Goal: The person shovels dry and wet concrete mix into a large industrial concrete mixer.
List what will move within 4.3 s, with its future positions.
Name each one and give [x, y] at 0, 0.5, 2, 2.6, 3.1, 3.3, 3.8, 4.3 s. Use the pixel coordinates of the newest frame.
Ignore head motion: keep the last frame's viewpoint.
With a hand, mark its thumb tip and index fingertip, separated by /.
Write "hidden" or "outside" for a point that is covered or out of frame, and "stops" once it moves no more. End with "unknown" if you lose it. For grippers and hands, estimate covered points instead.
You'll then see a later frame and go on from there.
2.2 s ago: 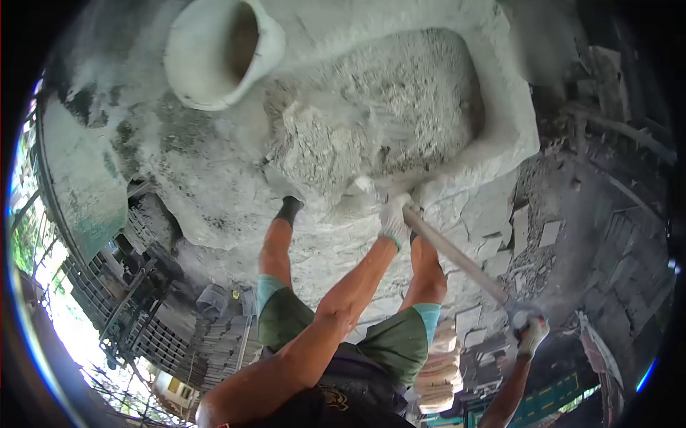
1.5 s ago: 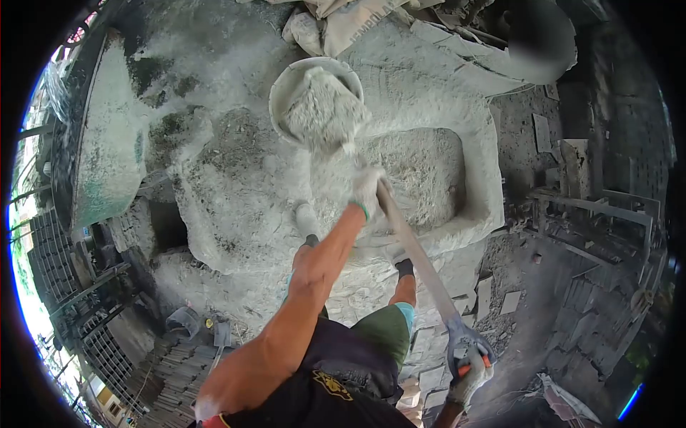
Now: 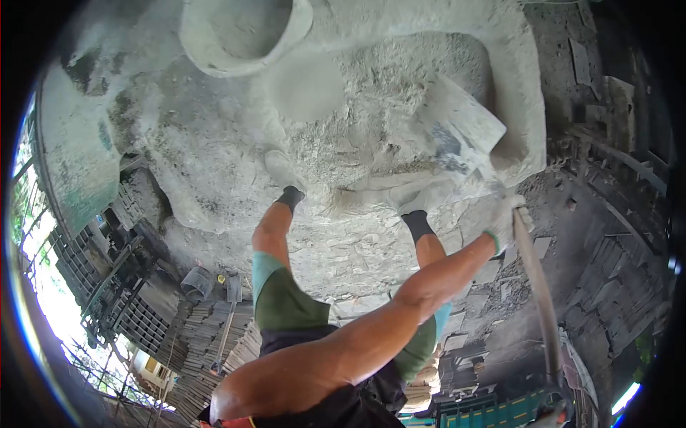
shovel with blue and orange D-handle: [523, 233] [404, 146] [380, 196] [134, 191] [544, 276] [557, 284] [429, 166] [428, 183]
left hand: [523, 195]/[520, 200] [390, 118]/[388, 121] [356, 75]/[352, 81] outside/[240, 7] [568, 239]/[562, 243] [566, 250]/[563, 254] [414, 137]/[414, 141] [415, 154]/[413, 157]
right hand: [567, 402]/[569, 404] [519, 233]/[520, 233] outside outside [520, 426]/[519, 426] [544, 405]/[544, 406] [519, 255]/[522, 255] [510, 260]/[512, 260]

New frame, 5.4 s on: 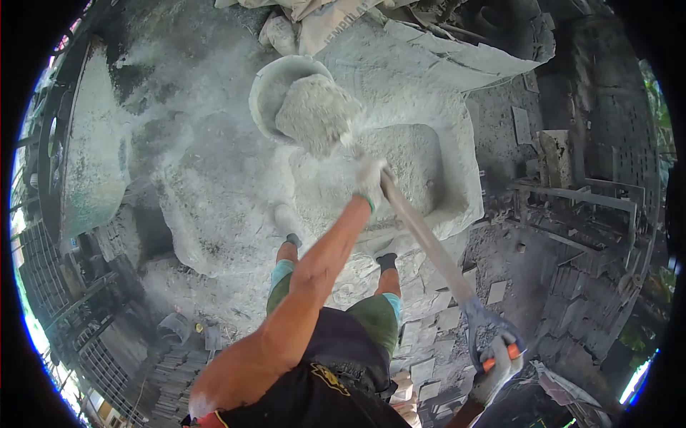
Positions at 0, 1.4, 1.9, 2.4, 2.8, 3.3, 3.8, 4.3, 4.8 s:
shovel with blue and orange D-handle: [402, 205] [424, 214] [452, 281] [376, 271] [229, 256] [221, 261] [190, 243] [238, 205] hidden
left hand: [386, 165]/[384, 167] [412, 159]/[408, 167] [439, 228]/[437, 230] [390, 234]/[391, 238] [250, 223]/[256, 223] [237, 230]/[242, 232] [229, 229]/[239, 229] [206, 336]/[213, 333] [155, 323]/[161, 319]
right hand: [498, 344]/[500, 342] [506, 372]/[505, 368] [498, 414]/[499, 413] [410, 397]/[416, 389] [292, 359]/[271, 348] [263, 332]/[243, 323] [226, 251]/[216, 237] [225, 195]/[216, 168] [159, 218]/[161, 205]

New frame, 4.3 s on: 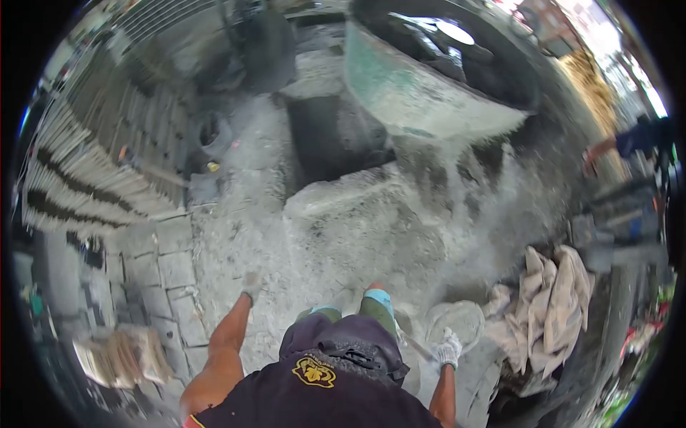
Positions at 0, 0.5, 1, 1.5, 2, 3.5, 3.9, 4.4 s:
left hand: [267, 269]/[267, 273] [289, 216]/[291, 222] [241, 237]/[243, 246] [191, 219]/[196, 224] [191, 189]/[194, 194] [205, 76]/[206, 79] [180, 66]/[181, 67] [173, 73]/[174, 76]
right hand: [428, 340]/[445, 332] [403, 252]/[409, 249] [354, 180]/[357, 178] [283, 203]/[288, 205] [262, 158]/[266, 159] [256, 40]/[257, 40] [219, 27]/[220, 27] [214, 36]/[217, 35]

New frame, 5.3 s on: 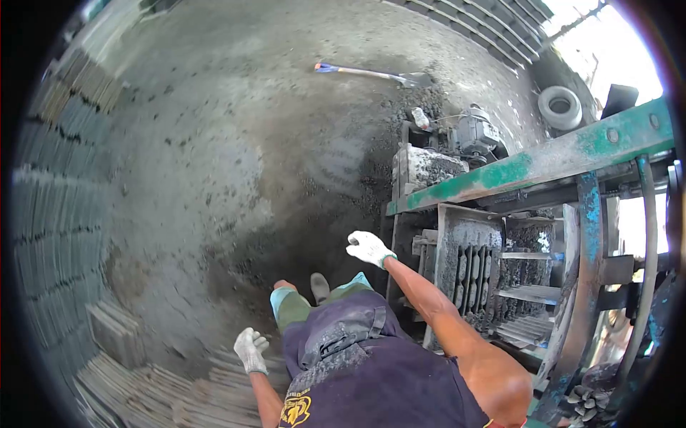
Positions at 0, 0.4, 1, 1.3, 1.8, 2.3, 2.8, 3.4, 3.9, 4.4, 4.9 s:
shovel with blue and orange D-handle: [370, 73] [370, 73] [370, 73] [370, 73] [370, 73] [370, 73] [370, 73] [370, 73] [370, 73] [370, 73] [388, 76]
left hand: [250, 331]/[252, 330] [223, 239]/[221, 241] [263, 88]/[262, 90] [270, 70]/[266, 74] [320, 7]/[322, 9] outside/[347, 1] outside outside [438, 7]/[436, 7] [413, 14]/[412, 13] [423, 34]/[423, 34]
right hand: [349, 250]/[352, 243] [362, 234]/[365, 235] [363, 130]/[366, 135] [369, 83]/[371, 89] [373, 57]/[373, 62] [411, 30]/[413, 34] [412, 11]/[411, 16] [431, 22]/[429, 25] [415, 21]/[412, 25] [387, 59]/[385, 65] [384, 69]/[382, 73]

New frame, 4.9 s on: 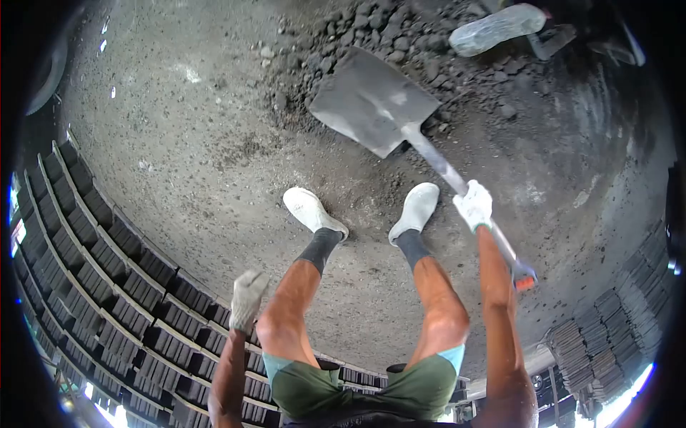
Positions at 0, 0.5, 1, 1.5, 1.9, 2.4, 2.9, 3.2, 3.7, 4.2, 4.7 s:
shovel with blue and orange D-handle: [448, 173] [446, 244] [365, 220] [410, 261] [347, 312] [563, 272] [582, 227] [570, 204] [359, 135] [48, 290] hidden
left hand: [270, 280]/[269, 281] [473, 228]/[463, 225] [391, 173]/[361, 161] [440, 238]/[416, 230] [415, 218]/[397, 220] [495, 148]/[487, 160] [578, 202]/[574, 204] [563, 177]/[559, 179] [321, 98]/[314, 109] [39, 247]/[52, 246] unknown
right hand: [458, 197]/[469, 190] [466, 382]/[509, 324] [328, 399]/[375, 369] outside/[401, 417] outside unknown

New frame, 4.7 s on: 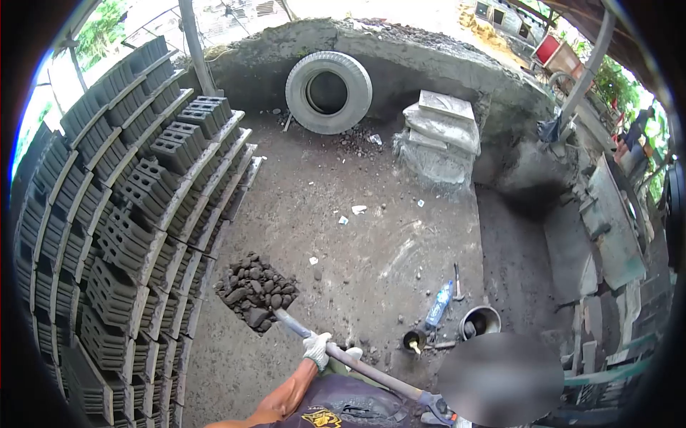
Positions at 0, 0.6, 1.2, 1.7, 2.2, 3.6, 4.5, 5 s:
shovel with blue and orange D-handle: [333, 350] [336, 236] [349, 142] [301, 99] [285, 67] [318, 176] [343, 291] [340, 333]
left hand: [328, 335]/[321, 335] [332, 227]/[325, 228] [353, 137]/[353, 139] [300, 91]/[299, 93] [285, 70]/[284, 71] [340, 179]/[339, 180] [360, 299]/[357, 301] [343, 351]/[333, 348]
right hand: [452, 405]/[453, 408] [449, 290]/[451, 291] [444, 172]/[447, 173] [357, 119]/[359, 120] [330, 62]/[330, 65] [223, 235]/[218, 235] [284, 342]/[289, 339] [291, 390]/[295, 387]

